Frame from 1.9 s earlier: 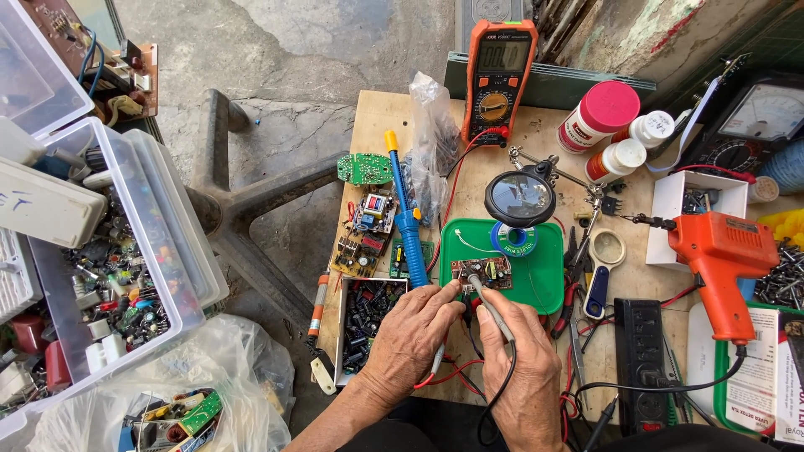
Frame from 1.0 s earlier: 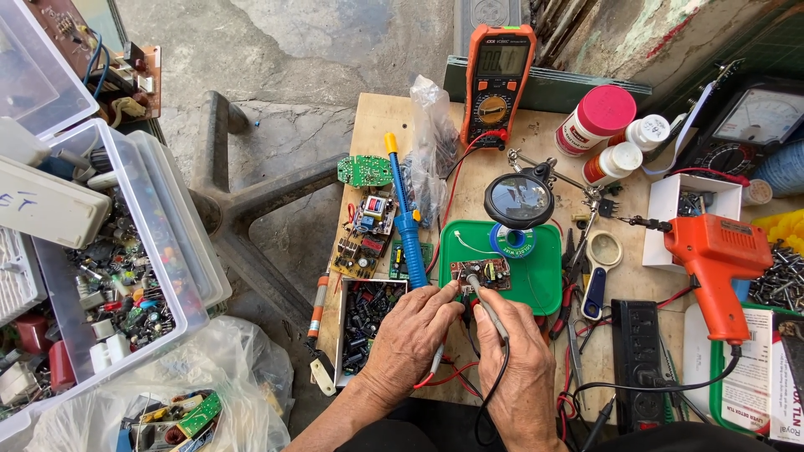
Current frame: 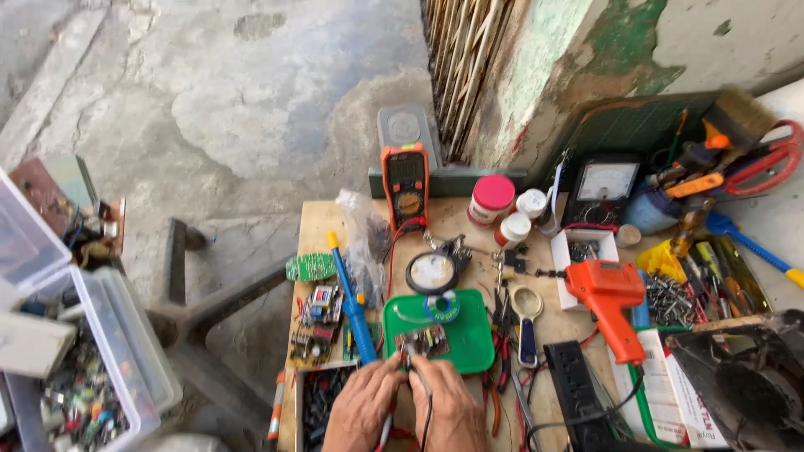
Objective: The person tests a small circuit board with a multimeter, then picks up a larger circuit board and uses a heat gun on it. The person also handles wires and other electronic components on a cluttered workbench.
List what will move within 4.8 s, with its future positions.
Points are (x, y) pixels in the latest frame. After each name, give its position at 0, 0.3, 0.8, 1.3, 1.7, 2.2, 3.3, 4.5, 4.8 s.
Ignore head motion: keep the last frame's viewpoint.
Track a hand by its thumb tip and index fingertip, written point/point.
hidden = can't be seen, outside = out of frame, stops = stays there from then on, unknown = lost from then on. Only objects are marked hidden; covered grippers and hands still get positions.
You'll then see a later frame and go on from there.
grey multimeter probe with red lead: (387, 424) (387, 425) (386, 424) (368, 396) (372, 391) (382, 398) stops
grey multimeter probe with black lead: (420, 374) (423, 375) (440, 371) (439, 370) (441, 371) (441, 371) (441, 368) stops
left hand: (402, 397)/(407, 376) (400, 396)/(404, 378) (395, 395)/(403, 376) (386, 371)/(393, 358) (391, 370)/(396, 353) (392, 376)/(400, 358) stops
right hand: (412, 376)/(413, 353) (415, 381)/(411, 356) (429, 378)/(429, 363) (432, 372)/(430, 363) (431, 375)/(430, 363) (431, 376)/(430, 363) (431, 373)/(429, 357) (434, 364)/(432, 354) (433, 363)/(431, 353)

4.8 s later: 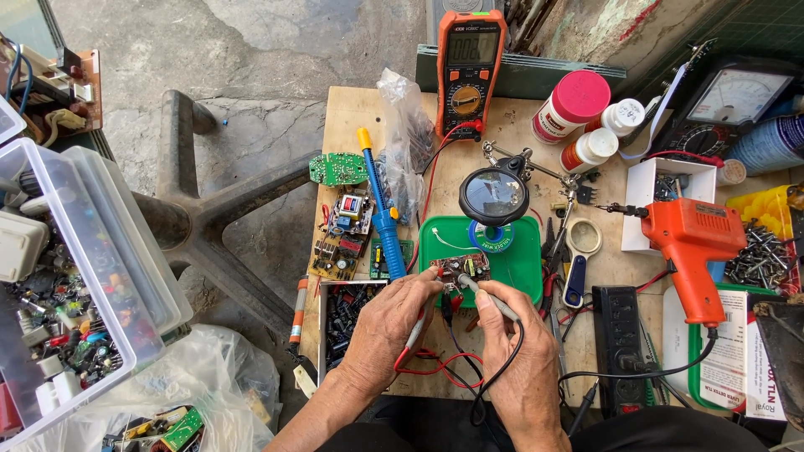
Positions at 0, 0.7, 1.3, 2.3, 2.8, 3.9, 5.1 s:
grey multimeter probe with black lead: (492, 301) (490, 298) (487, 305) (475, 294) stops
right hand: (482, 302)/(478, 288) (481, 303)/(476, 283) (477, 302)/(473, 289) (468, 291)/(466, 280) (462, 292)/(463, 280) stops

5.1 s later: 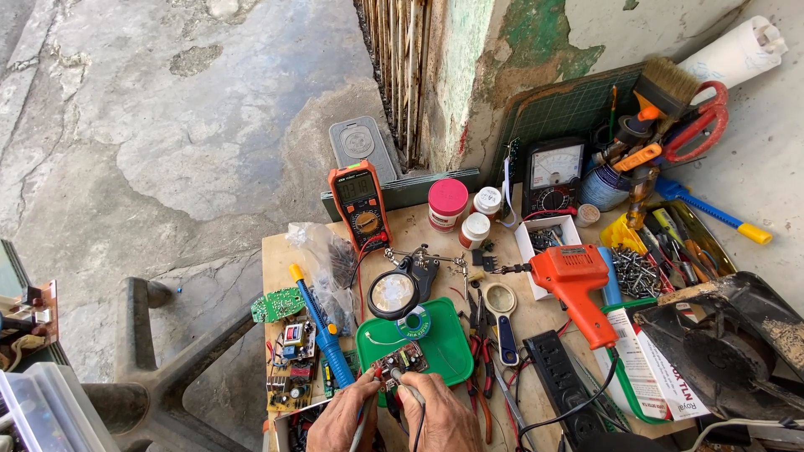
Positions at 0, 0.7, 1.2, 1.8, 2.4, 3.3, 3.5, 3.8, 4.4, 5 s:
grey multimeter probe with red lead: (358, 432) (358, 433) (359, 435) outside outside outside outside outside outside outside
grey multimeter probe with black lead: (408, 387) (408, 387) (408, 390) (475, 436) outside outside outside outside outside outside
left hand: (377, 401)/(384, 384) (378, 402)/(384, 383) (380, 402)/(386, 383) (363, 434)/(369, 413) outside outside outside outside outside outside
right hand: (402, 391)/(402, 376) (401, 392)/(402, 376) (402, 395)/(400, 380) outside/(455, 425) outside outside outside outside outside outside

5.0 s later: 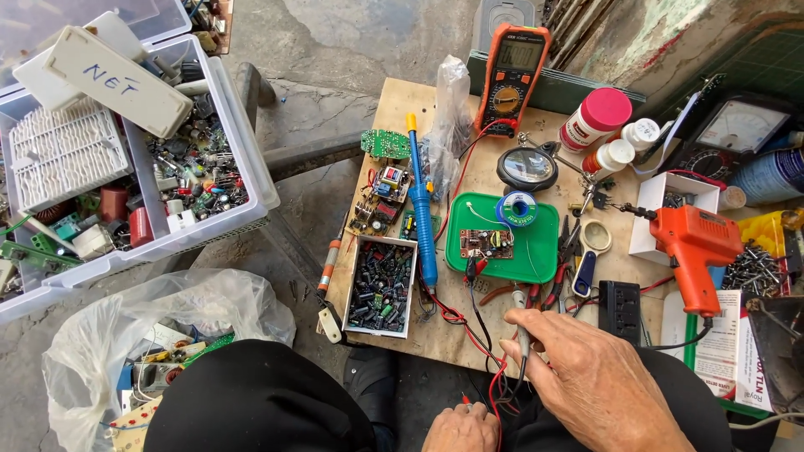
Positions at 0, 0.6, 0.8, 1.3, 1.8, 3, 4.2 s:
grey multimeter probe with red lead: (466, 402) (465, 405) (463, 405) (464, 405) (465, 401) (419, 331) (422, 348)
grey multimeter probe with black lead: (521, 324) (530, 329) (529, 329) (529, 330) (528, 334) (511, 360) (487, 380)
left hand: (492, 428)/(485, 438) (496, 436)/(485, 438) (497, 440)/(484, 439) (492, 426)/(482, 439) (490, 427)/(479, 433) (444, 376)/(456, 338) (354, 247)/(361, 231)
right hand: (515, 350)/(510, 317) (519, 356)/(517, 322) (519, 356)/(518, 323) (521, 355)/(518, 323) (520, 357)/(517, 325) (499, 389)/(499, 359) (463, 396)/(475, 382)

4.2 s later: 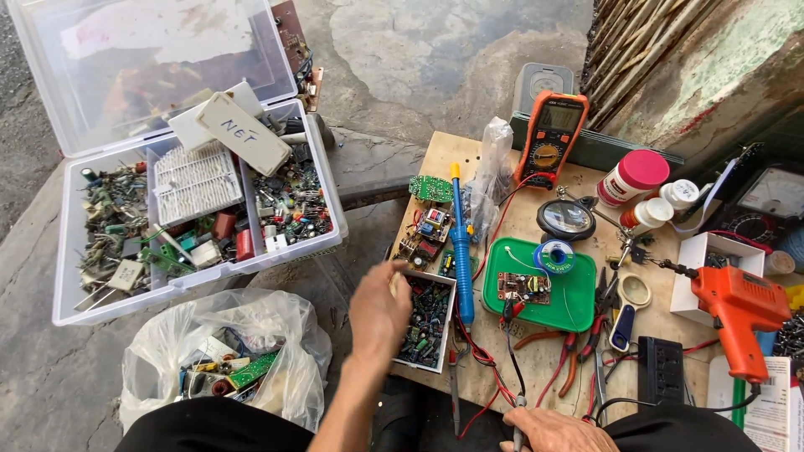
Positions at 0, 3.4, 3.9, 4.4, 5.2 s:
grey multimeter probe with black lead: (519, 424) hidden (534, 421) (531, 438) (524, 434)
larger tan circuit board with transformer and blue relay: (432, 225) (442, 214) (445, 254) (436, 342) (431, 340)
left hand: (399, 279)/(406, 265) (440, 223)/(444, 193) (460, 265)/(427, 235) (446, 359)/(409, 314) (417, 335)/(408, 330)

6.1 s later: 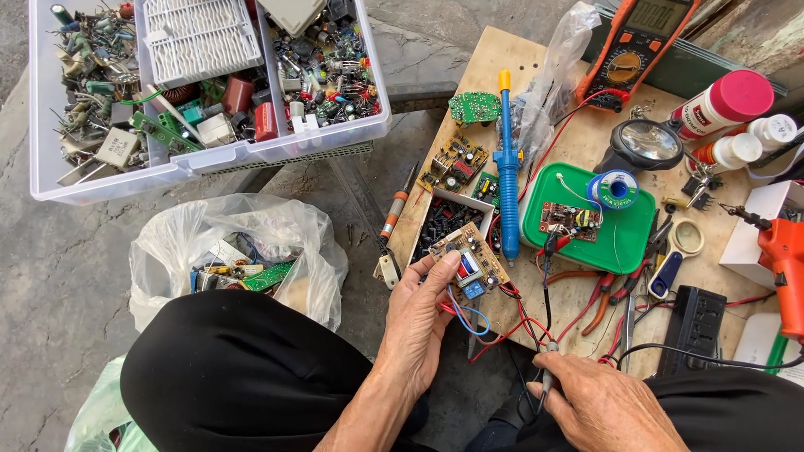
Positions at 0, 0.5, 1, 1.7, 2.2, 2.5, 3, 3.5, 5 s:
left hand: (455, 256)/(443, 255) (447, 255)/(461, 254) (446, 256)/(457, 255) (450, 257)/(466, 259) (451, 256)/(468, 255) (451, 255)/(468, 257) (453, 261)/(455, 255) (453, 265)/(444, 262) (451, 263)/(453, 258)

